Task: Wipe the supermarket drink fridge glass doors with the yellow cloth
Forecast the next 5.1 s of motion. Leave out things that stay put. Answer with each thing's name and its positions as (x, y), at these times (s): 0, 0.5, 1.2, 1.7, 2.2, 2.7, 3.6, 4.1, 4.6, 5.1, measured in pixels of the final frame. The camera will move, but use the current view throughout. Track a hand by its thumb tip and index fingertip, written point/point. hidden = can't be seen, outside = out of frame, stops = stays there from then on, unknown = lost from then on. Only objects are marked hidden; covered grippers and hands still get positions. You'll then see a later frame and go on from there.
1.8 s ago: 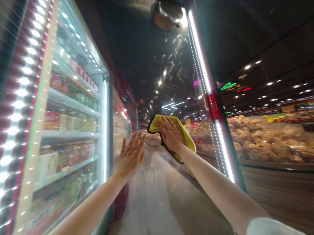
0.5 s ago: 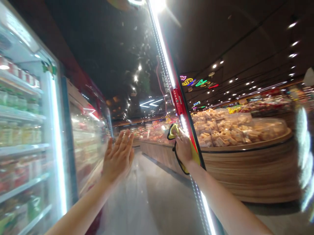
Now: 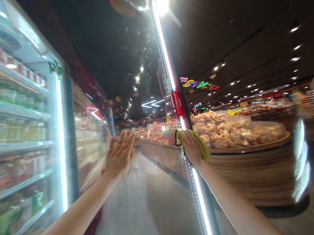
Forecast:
yellow cloth with black trim: (194, 145) (163, 136) (160, 143) (150, 153) (133, 152) (120, 161) (70, 182) (49, 194) (20, 197) outside
left hand: (133, 148)/(134, 133) (125, 155)/(129, 139) (83, 174)/(87, 155) (64, 185)/(70, 163) (33, 202)/(46, 176) outside/(12, 193) outside outside outside outside
right hand: (185, 143)/(178, 135) (151, 132)/(151, 121) (143, 139)/(139, 131) (133, 154)/(125, 146) (114, 151)/(107, 142) (96, 162)/(87, 152) (27, 200)/(6, 197) outside outside outside

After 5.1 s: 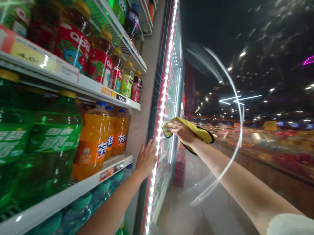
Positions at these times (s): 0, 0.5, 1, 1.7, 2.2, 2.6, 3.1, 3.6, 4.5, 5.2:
yellow cloth with black trim: (188, 133) (170, 136) (178, 137) (194, 152) (203, 148) (203, 144) (208, 148) (191, 144) (201, 147) (208, 155)
left hand: (155, 156)/(160, 145) (148, 146)/(149, 131) (152, 148)/(153, 134) (166, 146)/(170, 132) (175, 145)/(178, 130) (206, 147)/(202, 130) (204, 145)/(207, 143) (197, 143)/(185, 133) (212, 155)/(214, 141) (220, 163)/(233, 157)
right hand: (172, 130)/(166, 130) (156, 137)/(150, 130) (165, 136)/(161, 127) (179, 151)/(173, 145) (186, 146)/(180, 138) (218, 125)/(211, 116) (221, 144)/(213, 141) (203, 130)/(201, 127) (252, 149)/(245, 148) (275, 160)/(263, 157)

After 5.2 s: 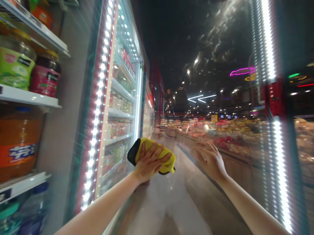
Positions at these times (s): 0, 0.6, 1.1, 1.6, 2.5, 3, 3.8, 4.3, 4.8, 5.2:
yellow cloth with black trim: (152, 156) (162, 130) (177, 140) (190, 137) (214, 140) (227, 143) (244, 147) (266, 147) (257, 146) (241, 125)
left hand: (162, 162)/(172, 154) (172, 136)/(181, 128) (192, 151)/(200, 143) (203, 146)/(212, 138) (227, 151)/(238, 148) (235, 153)/(251, 154) (257, 157)/(266, 157) (281, 165)/(300, 162) (268, 159)/(286, 155) (258, 140)/(266, 135)
right hand: (198, 151)/(192, 150) (210, 151)/(203, 149) (221, 154)/(214, 150) (234, 158)/(225, 153) (255, 157)/(245, 151) (268, 160)/(257, 153) (291, 164)/(274, 155) outside/(305, 155) outside outside/(300, 156)

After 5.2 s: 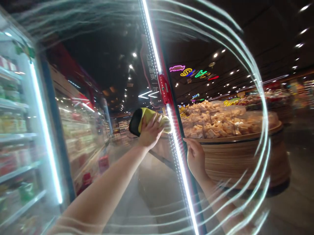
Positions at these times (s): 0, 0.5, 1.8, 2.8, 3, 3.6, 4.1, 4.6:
yellow cloth with black trim: (149, 123) (141, 139) (106, 177) (65, 184) (13, 234) outside outside outside
left hand: (163, 133)/(168, 127) (152, 150)/(161, 141) (113, 190)/(128, 182) (83, 194)/(94, 178) (54, 222)/(57, 201) outside/(47, 232) outside outside
right hand: (191, 147)/(182, 140) (180, 151)/(172, 145) (153, 165)/(144, 159) (122, 180)/(108, 173) (121, 184)/(107, 177) (91, 200)/(78, 195) (71, 216)/(54, 214) outside

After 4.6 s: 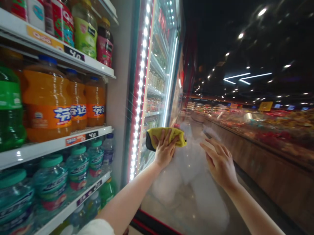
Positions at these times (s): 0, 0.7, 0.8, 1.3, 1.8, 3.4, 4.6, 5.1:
yellow cloth with black trim: (166, 138) (134, 123) (135, 126) (133, 144) (139, 153) (146, 146) (197, 145) (201, 165)
left hand: (172, 145)/(176, 137) (139, 129)/(146, 121) (139, 132)/(144, 124) (138, 150)/(143, 141) (151, 156)/(149, 147) (156, 152)/(156, 143) (206, 156)/(216, 147) (207, 176)/(225, 180)
right hand: (209, 153)/(200, 145) (192, 148)/(184, 139) (188, 150)/(180, 141) (192, 167)/(184, 157) (195, 169)/(187, 155) (223, 170)/(212, 153) (265, 199)/(248, 172) (275, 207)/(251, 176)

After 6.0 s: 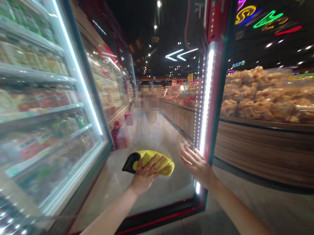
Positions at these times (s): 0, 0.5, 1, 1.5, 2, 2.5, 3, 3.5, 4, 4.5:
yellow cloth with black trim: (148, 163) (162, 157) (174, 142) (188, 151) (177, 142) (173, 132) (155, 147) (165, 155) (162, 162) (147, 167)
left hand: (156, 168)/(168, 164) (171, 161)/(182, 157) (181, 150)/(191, 148) (192, 158)/(202, 158) (185, 150)/(194, 145) (183, 144)/(191, 139) (163, 157)/(172, 150) (168, 162)/(179, 153) (143, 185)/(149, 176) (122, 184)/(117, 180)
right hand: (189, 163)/(179, 159) (201, 159)/(194, 157) (216, 152)/(206, 145) (217, 149)/(209, 139) (204, 155)/(201, 147) (204, 163)/(201, 153) (188, 165)/(184, 155) (180, 163)/(177, 159) (156, 168)/(158, 161) (143, 172)/(144, 161)

